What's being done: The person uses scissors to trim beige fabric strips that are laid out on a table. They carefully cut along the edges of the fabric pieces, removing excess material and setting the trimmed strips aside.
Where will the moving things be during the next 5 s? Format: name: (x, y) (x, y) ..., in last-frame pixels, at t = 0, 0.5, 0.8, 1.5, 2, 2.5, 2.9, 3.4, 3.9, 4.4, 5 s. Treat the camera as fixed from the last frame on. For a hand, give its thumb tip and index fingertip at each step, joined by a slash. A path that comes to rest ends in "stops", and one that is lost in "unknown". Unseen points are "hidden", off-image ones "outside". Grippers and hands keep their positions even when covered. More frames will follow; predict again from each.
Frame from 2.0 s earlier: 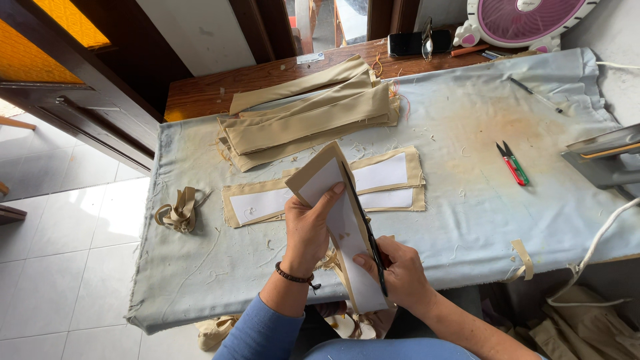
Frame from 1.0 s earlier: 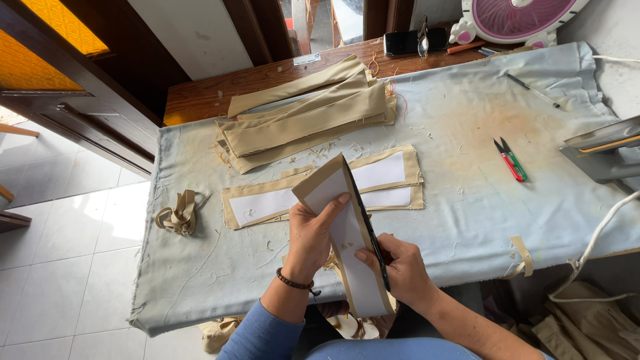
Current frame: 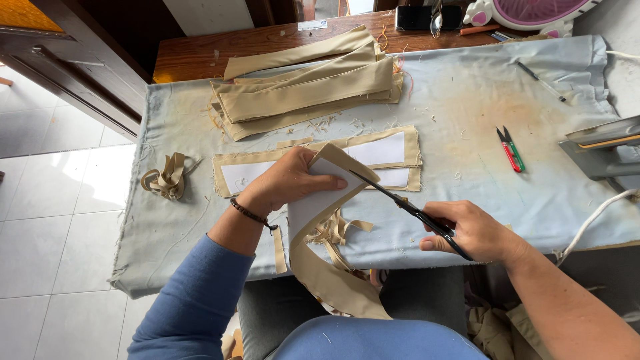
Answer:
beige fabric strip with white interfacing: (303, 245) (300, 243) (300, 243) (302, 247) (306, 249) (306, 249) (304, 251) (320, 249) (334, 240) (331, 241) (326, 243)
left hand: (346, 187)/(339, 181) (346, 187)/(339, 180) (346, 186)/(339, 178) (350, 195)/(341, 188) (356, 200)/(347, 194) (358, 208)/(349, 200) (358, 214)/(351, 204) (359, 174)/(356, 173) (357, 183)/(361, 160) (352, 184)/(358, 162) (354, 193)/(360, 173)
right hand: (420, 243)/(429, 234) (420, 239)/(439, 237) (418, 237)/(437, 234) (408, 237)/(429, 231) (402, 237)/(425, 231) (400, 237)/(424, 230) (401, 237)/(426, 231) (399, 235)/(413, 233) (393, 233)/(408, 237) (399, 230)/(416, 237) (405, 232)/(428, 220)

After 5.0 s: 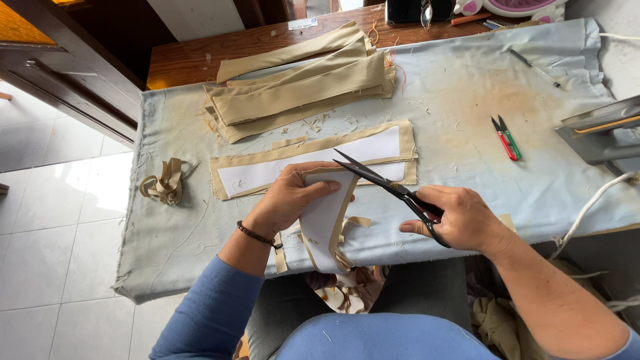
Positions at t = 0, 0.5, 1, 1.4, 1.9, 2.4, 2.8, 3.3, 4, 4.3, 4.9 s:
black tailor's scissors: (399, 190) (403, 192) (397, 146) (389, 64) (401, 10) (386, 5) (377, 77) (359, 171) (363, 174) (372, 177) (375, 177)
beige fabric strip with white interfacing: (321, 240) (321, 241) (335, 237) (349, 184) (363, 130) (364, 101) (315, 114) (307, 109) stops
left hand: (347, 189)/(352, 169) (348, 190)/(351, 173) (354, 181)/(358, 163) (375, 214)/(377, 199) (376, 211)/(382, 207) (381, 195)/(383, 190) (334, 139)/(329, 134) (313, 135)/(307, 127) (313, 134)/(308, 127) (315, 134)/(309, 128) (317, 136)/(312, 131)
right hand: (402, 226)/(424, 213) (406, 225)/(430, 215) (374, 195)/(387, 190) (357, 116)/(370, 110) (379, 34)/(391, 27) outside (361, 106)/(377, 119) (353, 202)/(374, 206) (361, 201)/(381, 210) (370, 207)/(392, 209) (375, 205)/(398, 209)

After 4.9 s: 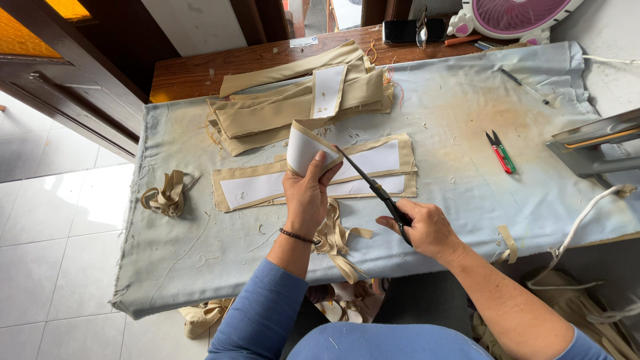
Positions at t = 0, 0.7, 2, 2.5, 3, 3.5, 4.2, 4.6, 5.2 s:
black tailor's scissors: (379, 191) (414, 168) stops
beige fabric strip with white interfacing: (313, 126) (322, 133) (317, 161) (316, 169) (317, 172) (318, 175) (320, 175) (350, 162) (370, 191)
left hand: (323, 151)/(318, 146) (325, 165)/(332, 160) (355, 184)/(357, 163) (350, 201)/(344, 202) (353, 209)/(345, 173) (344, 212)/(348, 197) (361, 229)/(352, 220) (342, 209)/(330, 197) (339, 176)/(334, 171)
right hand: (378, 219)/(401, 222) (410, 196)/(423, 177) (365, 178)/(369, 173) (371, 192)/(369, 195) (368, 189)/(367, 191) (367, 189)/(366, 191) (366, 193)/(366, 194) (360, 195)/(360, 198) (337, 226)/(336, 224)

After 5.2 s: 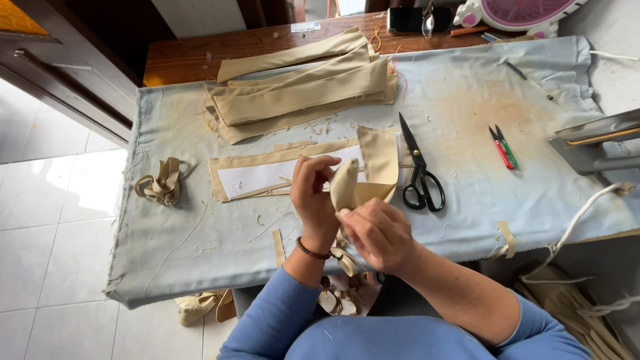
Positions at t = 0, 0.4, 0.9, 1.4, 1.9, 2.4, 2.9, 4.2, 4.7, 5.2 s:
beige fabric strip with white interfacing: (376, 182) (365, 206) (364, 202) (368, 202) (370, 204) (369, 207) (358, 224) (352, 240) (352, 228) (341, 235)
left hand: (344, 167)/(339, 161) (357, 181)/(353, 175) (346, 187)/(347, 181) (344, 189)/(344, 187) (343, 192)/(344, 187) (322, 178)/(319, 148) (364, 185)/(358, 168) (349, 178)/(350, 145) (359, 173)/(361, 163) (361, 187)/(365, 174)
right hand: (341, 218)/(340, 215) (358, 190)/(363, 180) (377, 183)/(379, 195) (398, 164)/(402, 179) (401, 150)/(408, 154) (386, 166)/(401, 152) (365, 174)/(372, 176) (360, 182)/(355, 175) (381, 166)/(382, 151) (378, 174)/(379, 167)

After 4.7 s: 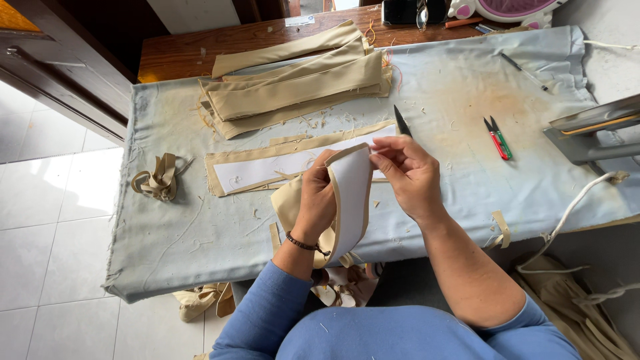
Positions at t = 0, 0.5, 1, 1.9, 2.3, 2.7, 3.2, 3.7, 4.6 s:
beige fabric strip with white interfacing: (346, 220) (335, 227) (331, 231) (374, 236) (364, 221) (348, 227) (352, 218) (355, 219) (358, 218)
left hand: (353, 165)/(354, 155) (354, 178)/(358, 166) (341, 164)/(347, 151) (351, 196)/(346, 202) (326, 170)/(338, 167) (332, 174)/(342, 178) (334, 178)/(340, 185) (326, 176)/(336, 183) (345, 188)/(339, 194)
right hand: (374, 157)/(374, 142) (372, 165)/(372, 158) (335, 203)/(353, 177) (361, 174)/(359, 182) (368, 175)/(368, 167) (351, 200)/(353, 178) (369, 172)/(368, 171) (377, 163)/(376, 163) (407, 145)/(414, 163)

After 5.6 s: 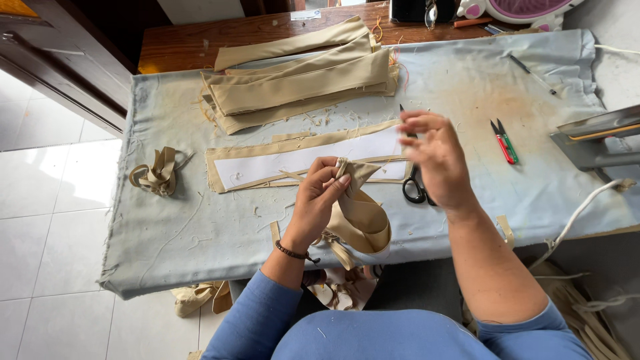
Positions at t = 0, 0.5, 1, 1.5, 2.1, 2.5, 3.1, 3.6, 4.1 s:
beige fabric strip with white interfacing: (364, 220) (404, 226) (400, 237) (370, 180) (354, 179) (340, 182) (313, 191) (311, 196) (305, 198)
left hand: (348, 175)/(350, 186) (354, 212)/(343, 187) (348, 230)/(332, 204) (272, 174)/(271, 170) (238, 173)/(238, 172) (234, 172)/(229, 172) (399, 179)/(394, 177) (394, 179)/(399, 179) (379, 172)/(387, 171)
right hand: (411, 145)/(406, 133) (444, 132)/(437, 145) (446, 169)/(447, 155) (485, 148)/(490, 144) (454, 147)/(461, 148) (442, 162)/(453, 155) (408, 183)/(415, 170) (416, 179)/(422, 170) (418, 177)/(435, 167)

